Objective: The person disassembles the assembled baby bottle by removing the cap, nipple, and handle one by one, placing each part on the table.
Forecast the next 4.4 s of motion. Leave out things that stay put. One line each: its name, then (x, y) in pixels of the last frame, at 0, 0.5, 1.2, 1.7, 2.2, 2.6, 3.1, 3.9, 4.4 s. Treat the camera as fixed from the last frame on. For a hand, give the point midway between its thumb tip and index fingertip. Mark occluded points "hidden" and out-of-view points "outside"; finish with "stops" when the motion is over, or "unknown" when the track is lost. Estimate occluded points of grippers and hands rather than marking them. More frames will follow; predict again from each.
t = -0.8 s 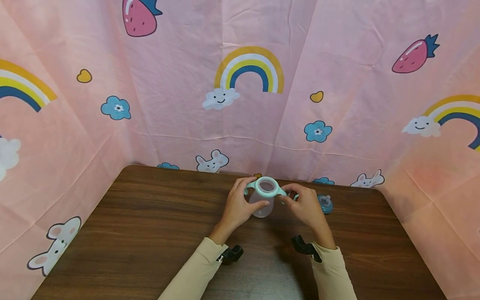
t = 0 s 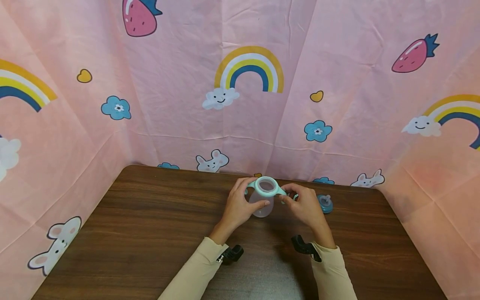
mint green bottle handle ring: (266, 187) (267, 187) (266, 187) (266, 185) (269, 183) (271, 181) (274, 177) (283, 174) (284, 175)
right hand: (272, 193) (272, 193) (270, 194) (271, 193) (274, 192) (275, 191) (279, 188) (286, 186) (287, 187)

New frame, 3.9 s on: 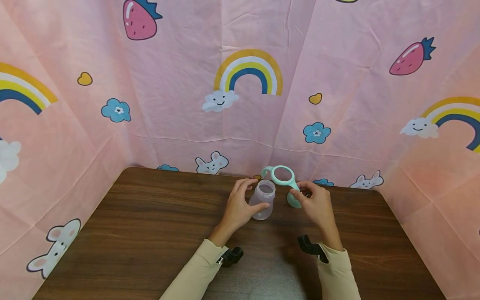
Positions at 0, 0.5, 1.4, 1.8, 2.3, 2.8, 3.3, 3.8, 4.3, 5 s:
mint green bottle handle ring: (283, 176) (283, 176) (280, 181) (280, 183) (280, 186) (279, 187) (279, 189) stops
right hand: (286, 188) (286, 188) (282, 193) (280, 196) (279, 199) (278, 201) (275, 202) stops

